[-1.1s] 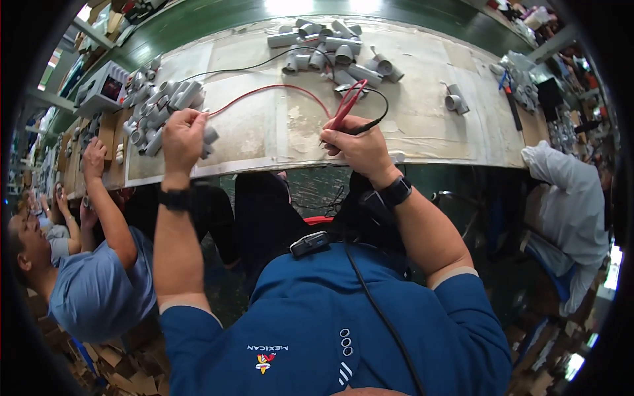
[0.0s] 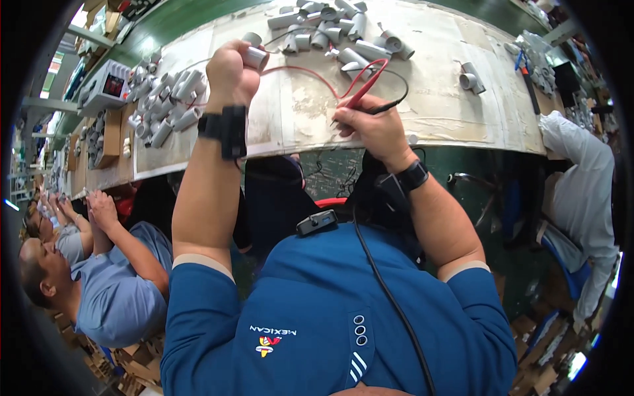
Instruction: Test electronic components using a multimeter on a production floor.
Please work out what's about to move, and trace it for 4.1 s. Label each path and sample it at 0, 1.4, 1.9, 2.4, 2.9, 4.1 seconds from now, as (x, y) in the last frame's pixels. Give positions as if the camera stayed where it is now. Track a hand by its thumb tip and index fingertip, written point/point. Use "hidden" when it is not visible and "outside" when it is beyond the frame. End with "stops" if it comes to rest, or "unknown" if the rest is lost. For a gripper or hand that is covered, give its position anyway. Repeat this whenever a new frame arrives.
red and black test probes: (357, 105) (333, 101) (338, 100) (340, 100) (342, 101) (344, 107)
gray cylindrical component: (254, 52) (283, 117) (286, 115) (285, 113) (290, 110) (277, 6)
left hand: (241, 35)/(244, 42) (290, 110)/(274, 103) (294, 112)/(278, 102) (292, 109)/(276, 102) (296, 108)/(280, 97) (275, 21)/(276, 6)
right hand: (336, 113)/(334, 112) (314, 108)/(315, 106) (317, 107)/(317, 105) unknown

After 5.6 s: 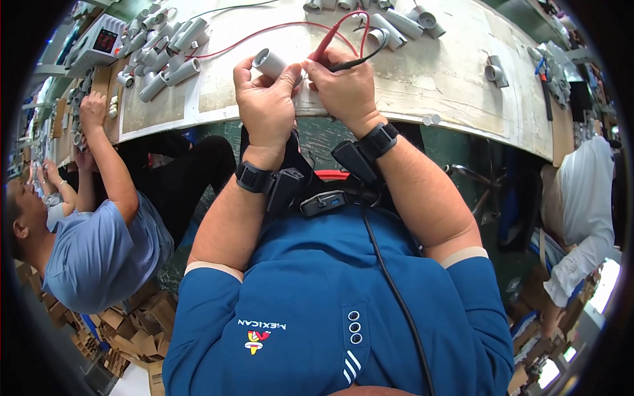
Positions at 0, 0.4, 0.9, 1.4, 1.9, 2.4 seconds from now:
red and black test probes: (327, 57) (337, 66) (333, 63) (333, 65) (342, 64) (326, 60)
gray cylindrical component: (273, 67) (283, 71) (282, 68) (282, 67) (290, 66) (276, 62)
left hand: (295, 65)/(266, 56) (304, 70)/(277, 60) (303, 68)/(276, 57) (302, 69)/(275, 58) (306, 69)/(280, 57) (294, 62)/(270, 52)
right hand: (305, 64)/(309, 63) (314, 70)/(316, 70) (312, 67)/(314, 68) (312, 67)/(314, 68) (317, 70)/(319, 69) (305, 64)/(306, 66)

